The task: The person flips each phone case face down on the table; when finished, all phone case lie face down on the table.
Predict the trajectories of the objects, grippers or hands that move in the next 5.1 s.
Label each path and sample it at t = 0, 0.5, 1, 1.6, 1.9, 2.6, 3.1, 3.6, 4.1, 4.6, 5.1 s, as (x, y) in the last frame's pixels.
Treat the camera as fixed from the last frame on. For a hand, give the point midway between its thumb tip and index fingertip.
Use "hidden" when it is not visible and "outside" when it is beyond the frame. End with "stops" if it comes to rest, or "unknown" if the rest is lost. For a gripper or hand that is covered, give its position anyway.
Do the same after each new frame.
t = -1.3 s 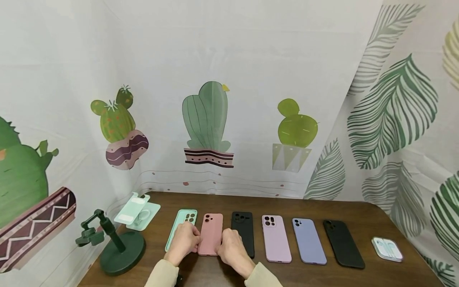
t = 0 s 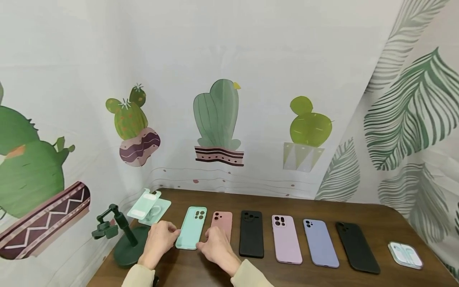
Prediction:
left hand: (179, 233) (179, 235) (178, 236) (182, 237) (186, 236) (190, 234) (189, 233) (182, 225) (176, 228) (174, 234) (176, 235)
right hand: (200, 243) (197, 243) (198, 242) (195, 239) (193, 240) (191, 234) (189, 231) (185, 243) (188, 245) (191, 248) (193, 247)

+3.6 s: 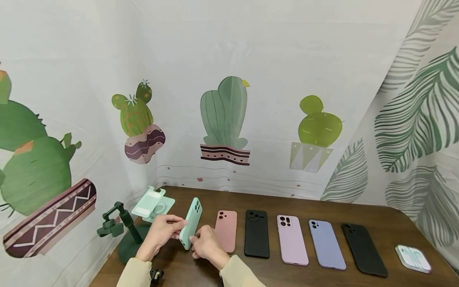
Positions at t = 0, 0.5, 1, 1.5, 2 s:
left hand: (187, 224) (181, 227) (179, 232) (181, 234) unknown

